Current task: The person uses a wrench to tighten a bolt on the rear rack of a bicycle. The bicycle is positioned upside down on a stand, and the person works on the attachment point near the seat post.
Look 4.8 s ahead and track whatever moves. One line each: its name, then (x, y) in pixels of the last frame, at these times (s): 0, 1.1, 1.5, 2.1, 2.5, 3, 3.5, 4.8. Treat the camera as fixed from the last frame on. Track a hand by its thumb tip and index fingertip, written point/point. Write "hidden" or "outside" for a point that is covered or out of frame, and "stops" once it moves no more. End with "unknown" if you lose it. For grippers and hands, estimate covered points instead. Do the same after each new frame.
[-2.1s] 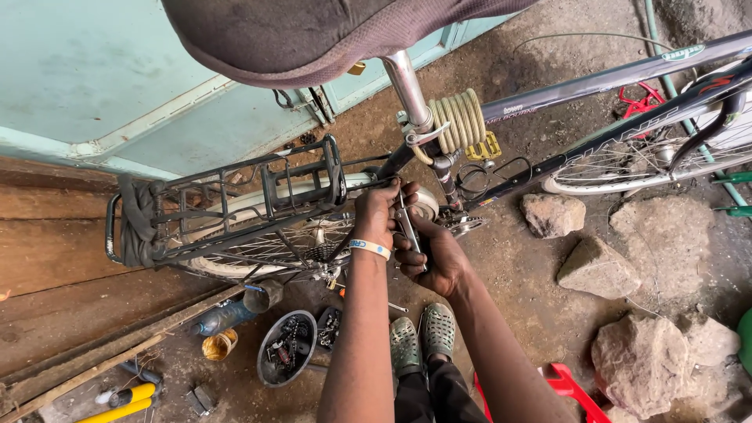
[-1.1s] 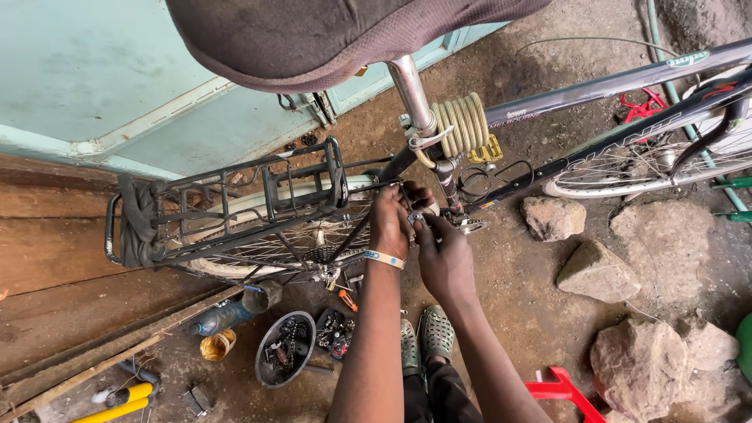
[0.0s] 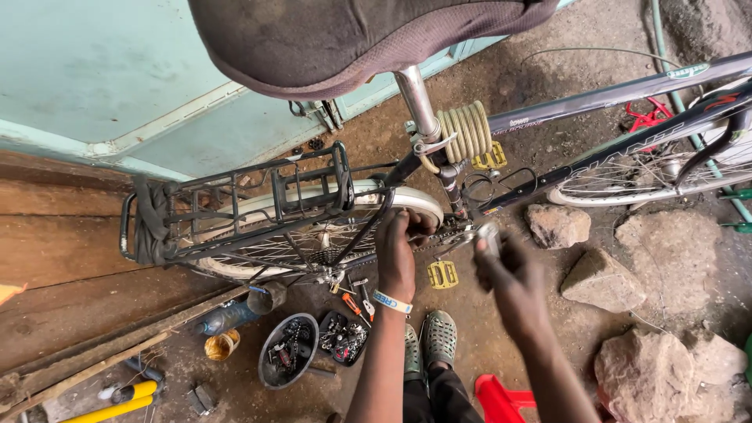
dark bicycle with rear rack: (450, 183) (522, 217) (540, 263) (569, 234) (549, 262) (483, 316) (471, 326) (500, 298)
folding metal multi-tool wrench: (489, 239) hidden hidden (534, 217) (454, 258) hidden hidden hidden
left hand: (405, 217)/(415, 221) (742, 264)/(680, 240) (569, 254)/(572, 259) (622, 338)/(609, 367) (593, 384)/(580, 405) outside outside (404, 317)/(420, 305)
right hand: (481, 242)/(474, 247) (531, 183)/(528, 188) (576, 274)/(532, 238) (537, 233)/(524, 223) (439, 268)/(445, 275) (422, 304)/(437, 305) (411, 310)/(427, 310) (411, 280)/(422, 276)

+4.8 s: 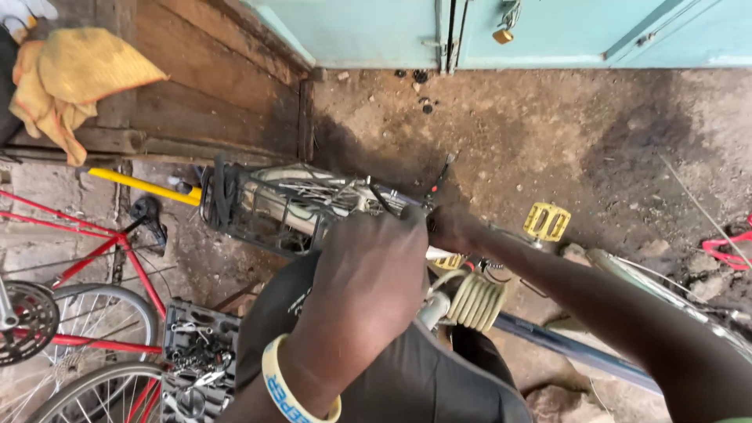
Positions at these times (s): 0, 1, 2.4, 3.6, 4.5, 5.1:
dark bicycle with rear rack: (465, 273) (457, 242) (464, 207) (458, 237) stops
folding metal multi-tool wrench: hidden (443, 223) (443, 212) (439, 206) (442, 198) (444, 200)
left hand: (396, 243)/(410, 242) (388, 207)/(394, 230) (410, 178)/(387, 189) (411, 243)/(422, 248) (420, 245)/(425, 245) (424, 244)/(429, 245)
right hand: (425, 232)/(435, 235) (438, 238)/(456, 240) (423, 217)/(431, 217) (444, 157)/(446, 183) (462, 161)/(443, 185) (458, 162)/(444, 184)

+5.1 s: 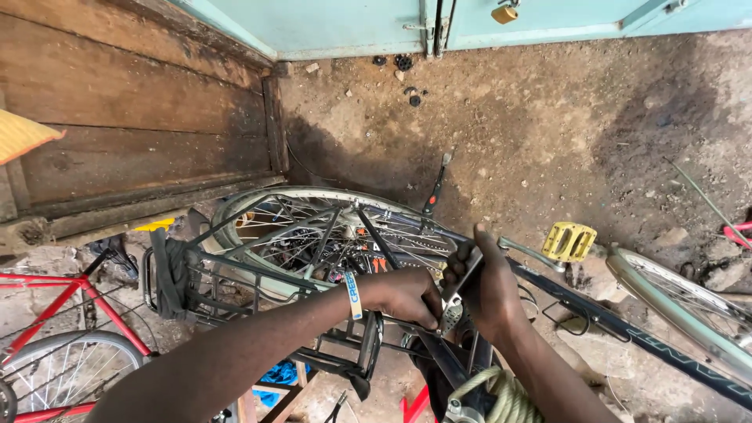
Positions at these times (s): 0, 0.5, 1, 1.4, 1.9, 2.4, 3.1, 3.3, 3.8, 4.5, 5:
folding metal multi-tool wrench: (463, 280) (454, 285) (457, 278) (454, 274) (463, 262) (464, 255) (467, 278) (470, 268) (466, 265) (467, 267) (451, 264)
left hand: (440, 326)/(445, 322) (435, 322)/(437, 317) (440, 330)/(441, 320) (438, 330)/(437, 317) (442, 330)/(445, 318) (444, 330)/(444, 316) (452, 332)/(446, 318) (446, 332)/(440, 316) (450, 331)/(445, 309) (447, 330)/(448, 322) (446, 331)/(443, 303)
right hand: (478, 226)/(461, 256) (459, 226)/(452, 259) (473, 223)/(455, 247) (463, 220)/(437, 247) (468, 213)/(452, 248) (474, 207)/(456, 238) (471, 215)/(462, 240) (471, 208)/(462, 240) (485, 201)/(455, 252) (477, 212)/(457, 239) (454, 208)/(434, 246)

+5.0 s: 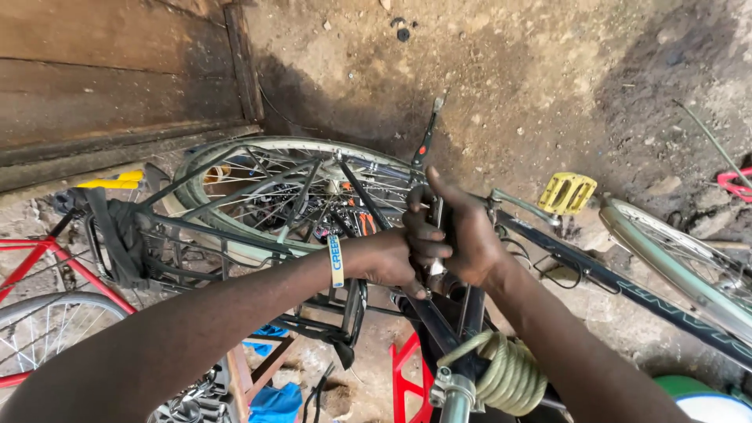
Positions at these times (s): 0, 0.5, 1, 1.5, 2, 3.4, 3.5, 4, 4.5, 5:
folding metal multi-tool wrench: (436, 229) (484, 212) (469, 220) (454, 225) (461, 218) (448, 229) (450, 233) (455, 234) (460, 242) (459, 241)
left hand: (431, 298)/(428, 266) (438, 298)/(431, 289) (429, 295)/(423, 287) (437, 267)/(435, 272) (453, 269)/(456, 277) (431, 287)/(433, 282) (433, 287)/(436, 280) (432, 291)/(436, 286) (423, 298)/(427, 288) (423, 298)/(432, 290)
right hand: (440, 165)/(417, 209) (515, 143)/(490, 181) (478, 164)/(472, 185) (464, 179)/(458, 195) (484, 165)/(464, 193) (465, 169)/(443, 201) (471, 172)/(449, 206) (474, 179)/(443, 205) (483, 174)/(466, 217) (487, 189)/(457, 206)

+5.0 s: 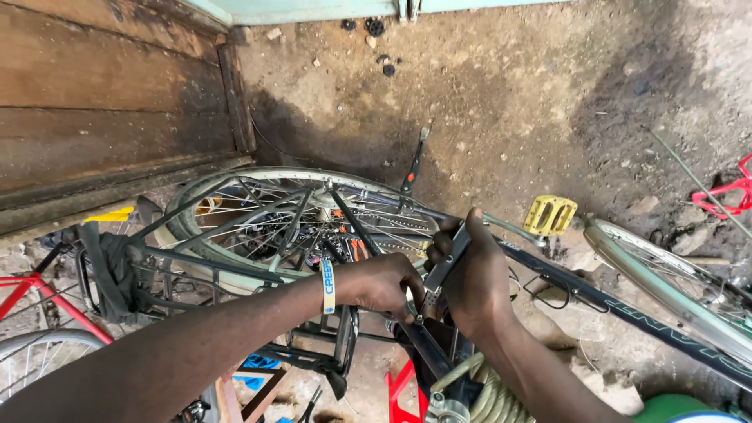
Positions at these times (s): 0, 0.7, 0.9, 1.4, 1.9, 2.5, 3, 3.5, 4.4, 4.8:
left hand: (415, 318)/(424, 309) (421, 317)/(416, 306) (422, 317)/(417, 302) (425, 317)/(418, 305) (434, 318)/(423, 302) (427, 320)/(416, 308) (432, 320)/(417, 307) (423, 317)/(420, 304) stops
right hand: (472, 209)/(444, 226) (441, 186)/(445, 231) (453, 195)/(430, 226) (451, 194)/(428, 234) (446, 186)/(428, 223) (461, 191)/(440, 222) (460, 195)/(434, 222) (466, 190)/(441, 218) (469, 192)/(454, 220) (476, 181)/(462, 209)

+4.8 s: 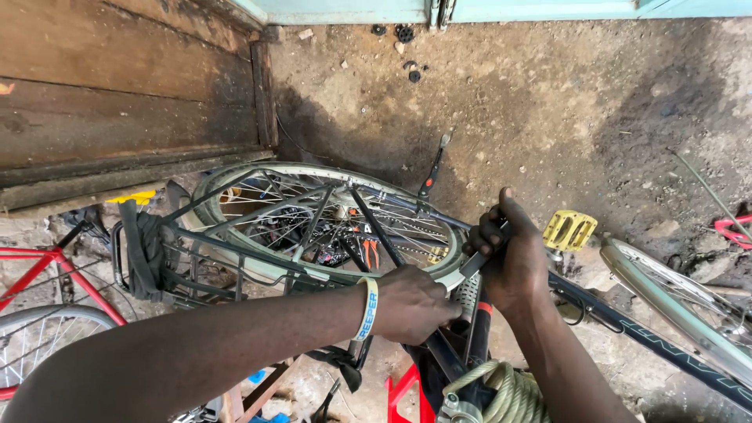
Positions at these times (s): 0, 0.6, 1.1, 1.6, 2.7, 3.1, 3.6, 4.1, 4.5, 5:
folding metal multi-tool wrench: (479, 257) (480, 257) (482, 250) (477, 252) (478, 247) (477, 250) (485, 245) (490, 242) (505, 238) (483, 226)
left hand: (441, 322)/(442, 322) (447, 316)/(430, 313) (442, 316)/(442, 322) (451, 321)/(422, 315) (446, 312)/(439, 306) (451, 318)/(468, 272) (439, 237)/(439, 229) (445, 215)/(458, 223) (417, 190)/(458, 211) (419, 181)/(460, 185)
right hand: (505, 190)/(489, 216) (509, 185)/(493, 212) (505, 186)/(487, 212) (500, 188)/(487, 216) (503, 186)/(487, 216) (501, 190)/(487, 217) (509, 191)/(488, 215) (517, 187)/(498, 209) (510, 185)/(500, 198) (443, 226)/(439, 208)

